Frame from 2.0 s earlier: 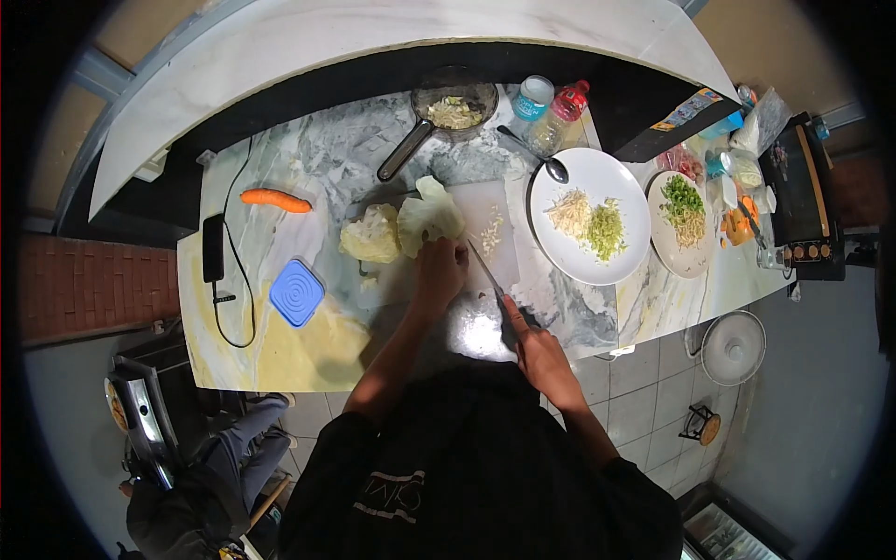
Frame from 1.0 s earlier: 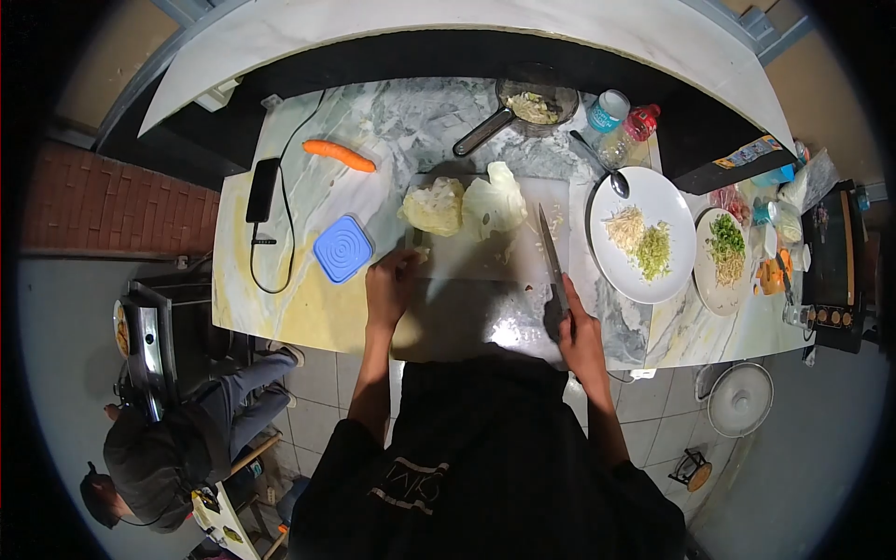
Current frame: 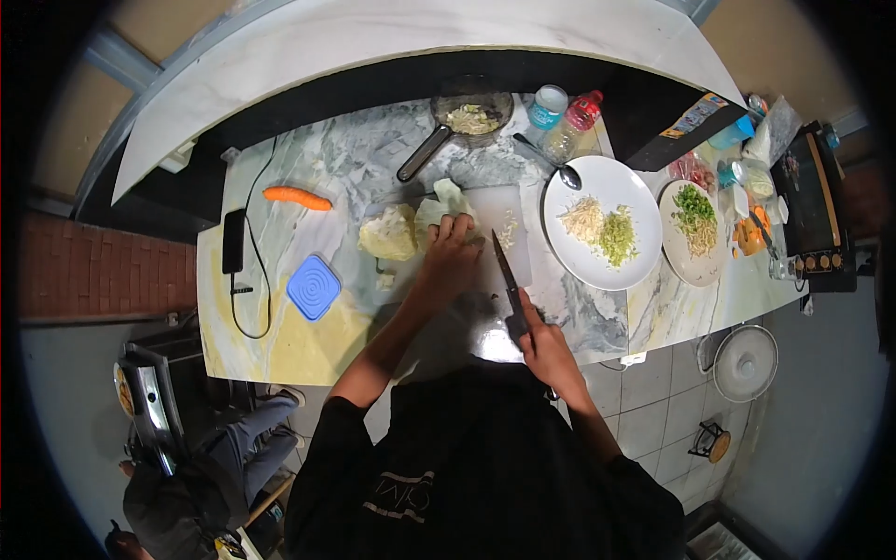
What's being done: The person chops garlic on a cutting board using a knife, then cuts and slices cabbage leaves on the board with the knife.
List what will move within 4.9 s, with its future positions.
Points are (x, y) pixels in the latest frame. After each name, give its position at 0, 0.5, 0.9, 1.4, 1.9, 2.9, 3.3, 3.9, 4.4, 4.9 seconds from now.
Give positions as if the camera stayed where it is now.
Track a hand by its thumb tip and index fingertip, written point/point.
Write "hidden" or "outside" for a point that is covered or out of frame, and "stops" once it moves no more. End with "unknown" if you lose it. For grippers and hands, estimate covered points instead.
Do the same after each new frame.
kitchen knife with black handle: (508, 277) (507, 278) (511, 272) (505, 276) (505, 272) (506, 268) (524, 264) (503, 282) stops
left hand: (479, 253)/(481, 243) (482, 247)/(477, 248) (481, 254)/(479, 247) (478, 258)/(478, 248) (479, 257)/(479, 247) (484, 266)/(486, 249) (486, 245)/(486, 242) (468, 276)/(463, 265) (483, 276)/(479, 266) (485, 264)/(482, 260)

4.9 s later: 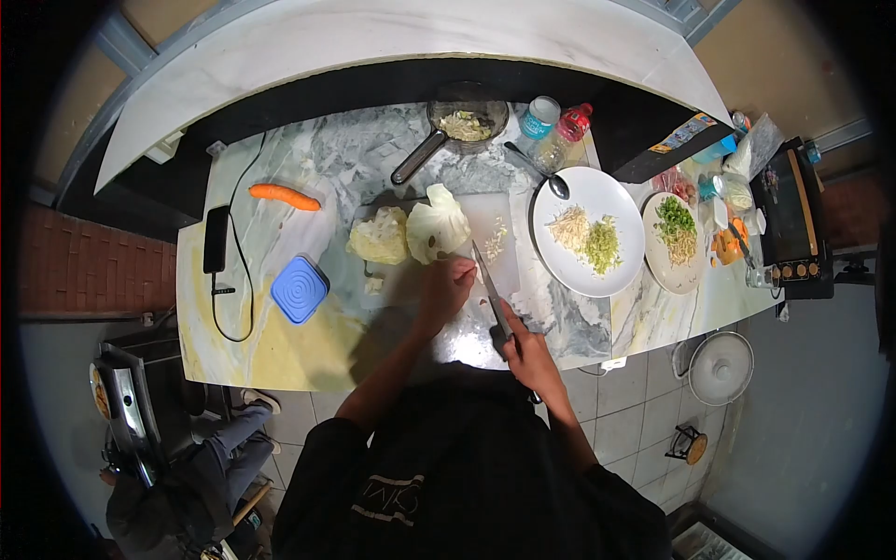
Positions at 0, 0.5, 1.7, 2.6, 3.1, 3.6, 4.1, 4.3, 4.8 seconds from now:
kitchen knife with black handle: (490, 287) (490, 285) (487, 278) (488, 272) stops
right hand: (511, 343)/(506, 300) (508, 344)/(505, 300) (500, 337)/(501, 290) (499, 331)/(501, 285) stops

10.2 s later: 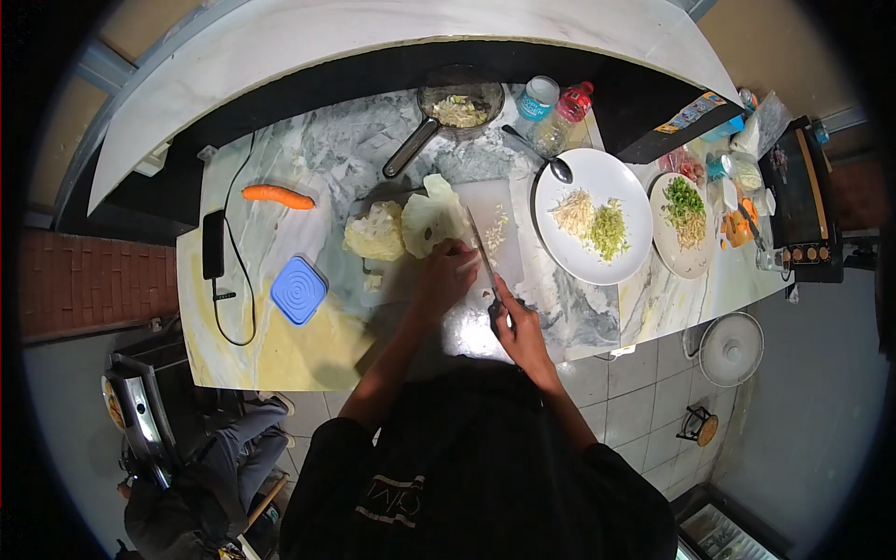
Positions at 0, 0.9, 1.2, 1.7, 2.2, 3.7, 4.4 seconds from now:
kitchen knife with black handle: (486, 262) (488, 268) (495, 266) (495, 265) (492, 266) (499, 259) (469, 228)
loose pale cabbage leaves: (433, 216) (433, 216) (433, 216) (433, 216) (433, 216) (431, 224) (440, 252)
small pale garlic piece: (480, 258) (482, 264) (481, 262) (360, 266) (377, 282) hidden hidden
left hand: (475, 268)/(476, 252) (480, 271)/(481, 251) (481, 271)/(481, 257) (363, 282)/(357, 270) (369, 297)/(370, 287) (428, 252)/(419, 242) (438, 278)/(425, 281)
right hand: (504, 317)/(501, 274) (503, 319)/(501, 278) (508, 318)/(507, 275) (505, 314)/(506, 274) (502, 313)/(501, 274) (512, 308)/(512, 268) (494, 286)/(484, 239)

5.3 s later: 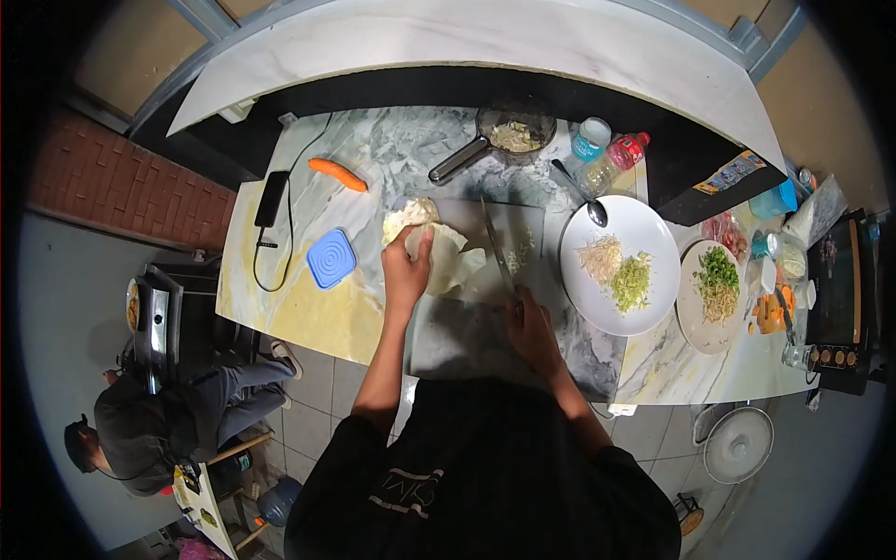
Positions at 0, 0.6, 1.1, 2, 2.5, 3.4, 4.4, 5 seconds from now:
kitchen knife with black handle: (500, 255) (495, 291) (483, 274) (480, 271) (482, 274) (488, 273) (484, 297) (519, 303)
loose pale cabbage leaves: (445, 258) (461, 260) (459, 254) (464, 252) (466, 251) (473, 246) stops
left hand: (430, 232)/(424, 227) (448, 258)/(440, 237) (447, 266)/(433, 242) (456, 264)/(441, 236) (470, 275)/(452, 235) (467, 283)/(465, 230) (467, 271)/(467, 237) (454, 238)/(442, 212)
right hand: (510, 306)/(516, 286) (500, 323)/(505, 313) (496, 321)/(501, 314) (485, 312)/(492, 300) (487, 316)/(494, 294) (483, 316)/(490, 319) (469, 348)/(477, 349) (492, 346)/(491, 357)

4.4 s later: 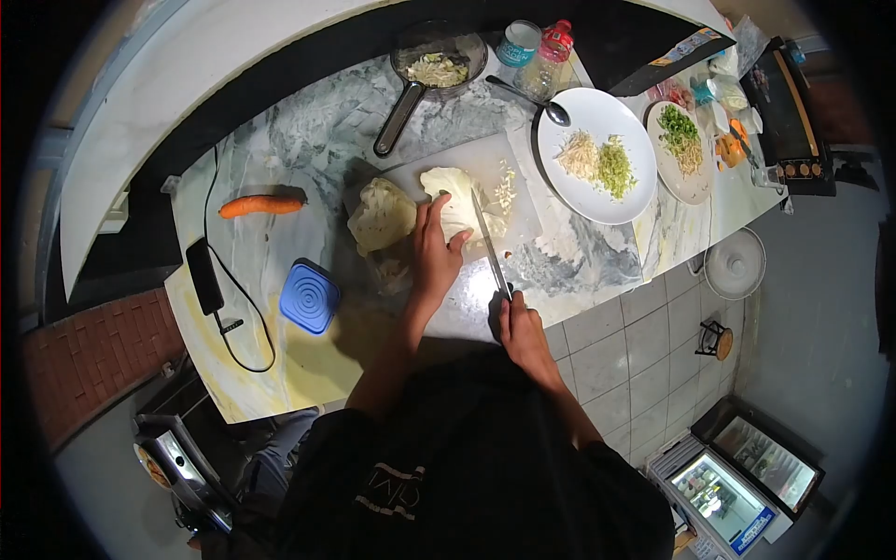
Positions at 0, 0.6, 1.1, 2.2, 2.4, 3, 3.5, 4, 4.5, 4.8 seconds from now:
kitchen knife with black handle: (490, 248) (535, 239) (519, 236) (512, 229) (498, 224) (492, 223) (501, 227) (506, 237) stops
left hand: (465, 233)/(450, 198) (439, 207)/(415, 186) (444, 209)/(460, 188) (454, 213)/(465, 171) (458, 210)/(463, 170) (467, 212)/(460, 187) stops
right hand: (505, 305)/(510, 300) (532, 293)/(534, 303) (524, 291)/(528, 299) (518, 282)/(523, 291) (516, 277)/(520, 278) (518, 275)/(524, 275) (536, 283)/(540, 276) (546, 297)/(532, 250) (555, 298)/(536, 249) (555, 299)/(538, 251)

